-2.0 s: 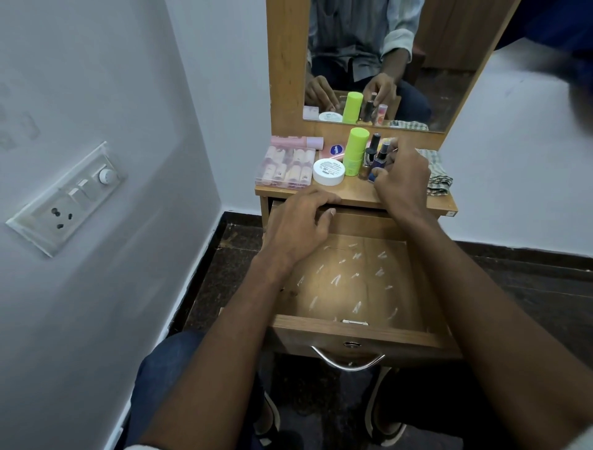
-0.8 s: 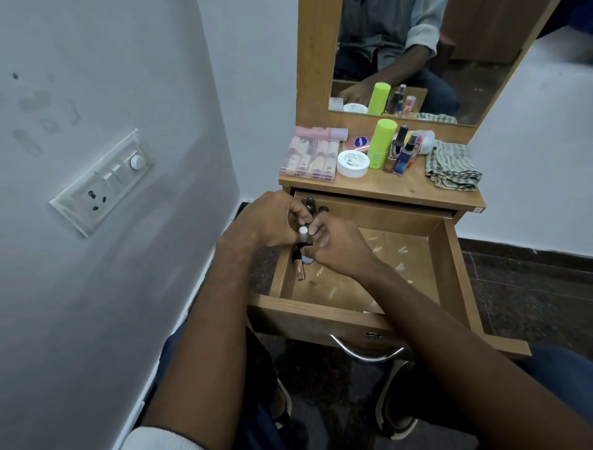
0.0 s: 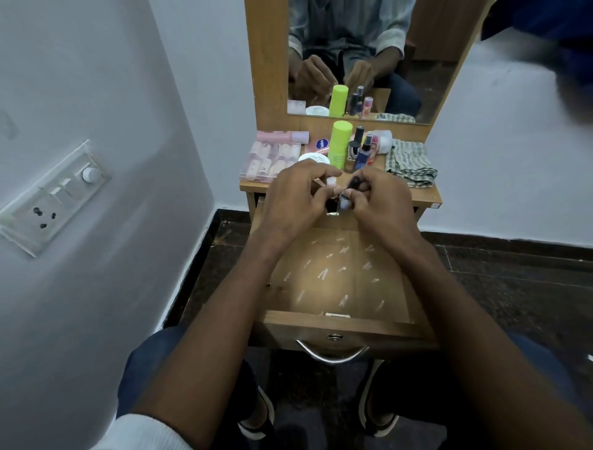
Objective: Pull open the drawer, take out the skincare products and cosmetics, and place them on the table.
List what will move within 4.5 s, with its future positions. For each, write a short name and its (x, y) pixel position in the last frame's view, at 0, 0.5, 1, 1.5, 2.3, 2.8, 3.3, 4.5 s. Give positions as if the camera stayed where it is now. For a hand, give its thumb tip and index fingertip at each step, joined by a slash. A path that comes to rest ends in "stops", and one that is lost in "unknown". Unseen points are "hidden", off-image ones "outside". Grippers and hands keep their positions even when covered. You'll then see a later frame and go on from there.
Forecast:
dark nail polish bottle with white cap: (332, 197) (346, 167) (343, 161) stops
light blue nail polish bottle: (348, 197) (366, 172) (355, 169) (357, 164) stops
green nail polish bottle: (273, 216) (273, 216) (273, 216) (274, 220) (275, 224) (280, 234) (351, 204) (372, 169)
small dark nail polish bottle with black cap: (282, 213) (282, 213) (282, 213) (283, 215) (285, 218) (297, 227) (380, 192) (387, 158)
left hand: (332, 186)/(335, 170) (346, 168)/(341, 132) (339, 176)/(337, 153) (325, 182)/(325, 170) (274, 226)/(276, 201) (280, 228)/(284, 216) (354, 196)/(349, 176) (368, 182)/(365, 170)
right hand: (349, 191)/(348, 188) (366, 170)/(373, 166) (354, 178)/(362, 168) (339, 192)/(345, 186) (287, 229)/(286, 208) (296, 237)/(296, 218) (376, 193)/(382, 175) (392, 174)/(388, 150)

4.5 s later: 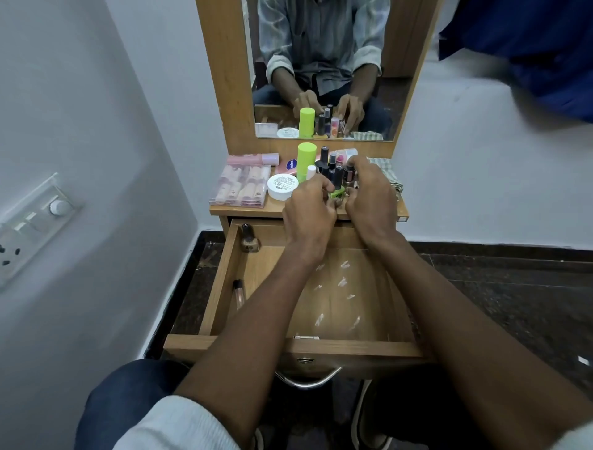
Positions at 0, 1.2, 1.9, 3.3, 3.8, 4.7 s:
beige glass bottle with black cap: (249, 239) hidden (245, 239) (256, 257) (257, 259) (295, 236)
peach lip gloss tube with black cap: (239, 293) (239, 293) (239, 293) (236, 290) (288, 270) (328, 230)
left hand: (334, 200)/(331, 189) (296, 213)/(297, 210) (232, 249)/(238, 245) (240, 244)/(249, 244) (255, 262)/(260, 246) (303, 246)/(298, 217)
right hand: (357, 191)/(351, 168) (308, 214)/(306, 211) (254, 244)/(249, 224) (241, 303)/(246, 301) (289, 271)/(291, 270) (326, 245)/(325, 248)

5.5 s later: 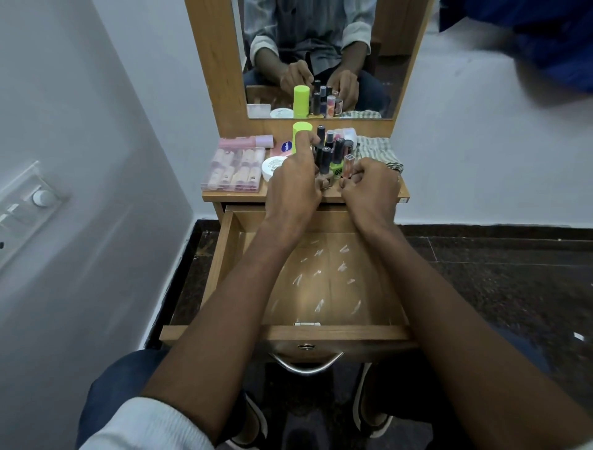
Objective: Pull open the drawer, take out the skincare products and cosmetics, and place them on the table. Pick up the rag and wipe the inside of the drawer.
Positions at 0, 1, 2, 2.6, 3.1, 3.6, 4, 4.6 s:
green and white checked rag: (378, 153) (378, 153) (380, 161) (370, 221) (287, 235) (256, 242) (259, 243) (271, 241)
left hand: (318, 181)/(314, 141) (341, 197)/(343, 194) (367, 163)/(370, 162) (348, 226)/(347, 228) (269, 237)/(268, 224) (239, 220)/(246, 219) (226, 222)/(239, 226) (231, 226)/(237, 227)
right hand: (347, 183)/(346, 179) (374, 180)/(372, 174) (380, 160)/(405, 153) (379, 211)/(384, 201) (283, 237)/(282, 217) (263, 246)/(255, 245) (267, 264)/(260, 252) (290, 247)/(266, 238)

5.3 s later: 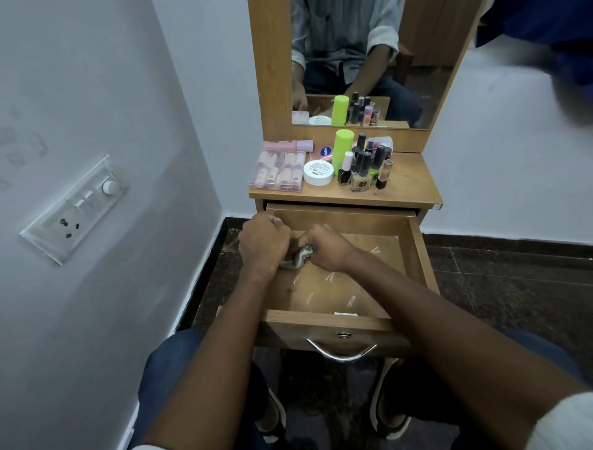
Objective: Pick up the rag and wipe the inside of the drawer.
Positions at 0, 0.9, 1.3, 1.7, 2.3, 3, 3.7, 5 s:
green and white checked rag: (297, 257) (335, 242) (352, 244) (362, 243) (368, 245) (367, 242) (367, 253) (329, 249)
left hand: (275, 219)/(278, 222) (302, 232)/(300, 239) (304, 232)/(301, 243) (313, 244)/(303, 259) (326, 239)/(317, 248) (325, 243)/(315, 253) (326, 246)/(319, 250) (297, 218)/(306, 221)
right hand: (317, 257)/(293, 254) (347, 242)/(336, 232) (368, 236)/(359, 229) (379, 237)/(375, 226) (384, 239)/(380, 232) (384, 243)/(373, 240) (380, 258)/(371, 254) (337, 258)/(328, 252)

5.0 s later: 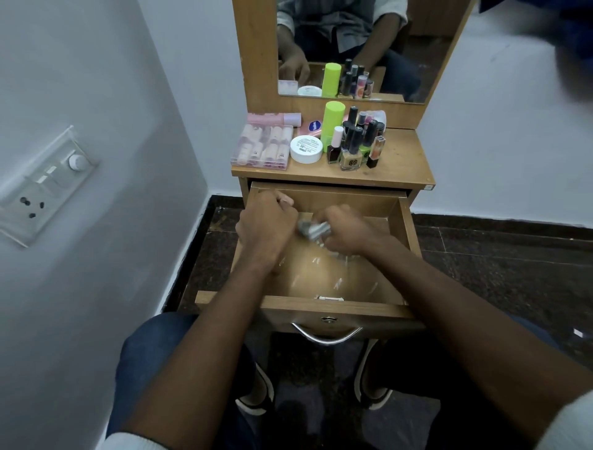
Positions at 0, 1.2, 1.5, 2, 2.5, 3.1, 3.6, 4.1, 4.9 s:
green and white checked rag: (316, 231) (280, 217) (276, 220) (293, 237) (283, 243) (271, 248) (287, 234) (290, 255) (344, 233)
left hand: (282, 199)/(292, 201) (252, 204)/(251, 204) (251, 203)/(251, 204) (250, 208)/(251, 205) (254, 203)/(252, 205) (247, 208)/(249, 208) (251, 204)/(250, 207) (261, 210)/(246, 204) (278, 211)/(269, 219)
right hand: (324, 240)/(315, 234) (285, 218)/(282, 220) (288, 223)/(272, 218) (265, 218)/(261, 220) (269, 217)/(269, 226) (280, 248)/(276, 254) (300, 238)/(281, 232) (304, 258)/(283, 252) (352, 233)/(338, 226)

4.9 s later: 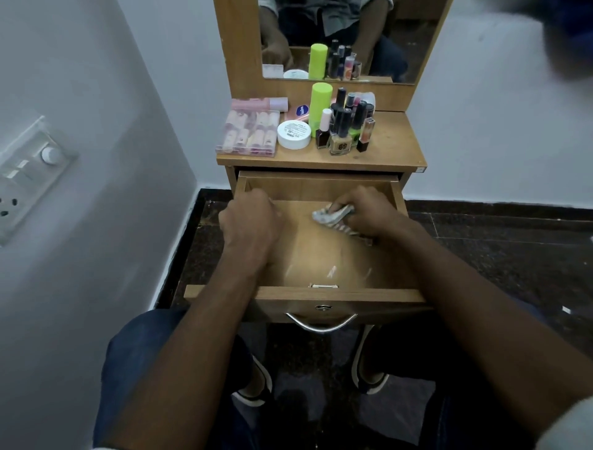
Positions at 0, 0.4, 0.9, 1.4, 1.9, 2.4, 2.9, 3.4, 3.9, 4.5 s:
green and white checked rag: (336, 220) (328, 245) (355, 220) (365, 272) (351, 239) (332, 251) (289, 273) (268, 274) (259, 271) (328, 278)
left hand: (267, 199)/(259, 209) (302, 198)/(291, 208) (311, 201)/(306, 205) (314, 210)/(309, 218) (316, 212)/(311, 218) (300, 199)/(299, 203) (282, 196)/(280, 205) (261, 183)/(261, 198) (257, 181)/(259, 192) (260, 184)/(256, 196)
right hand: (345, 220)/(330, 213) (337, 250)/(325, 246) (360, 219)/(357, 216) (366, 268)/(356, 266) (346, 238)/(348, 239) (328, 253)/(322, 248) (289, 280)/(278, 271) (260, 272)/(257, 268) (267, 269)/(251, 272) (333, 275)/(313, 279)

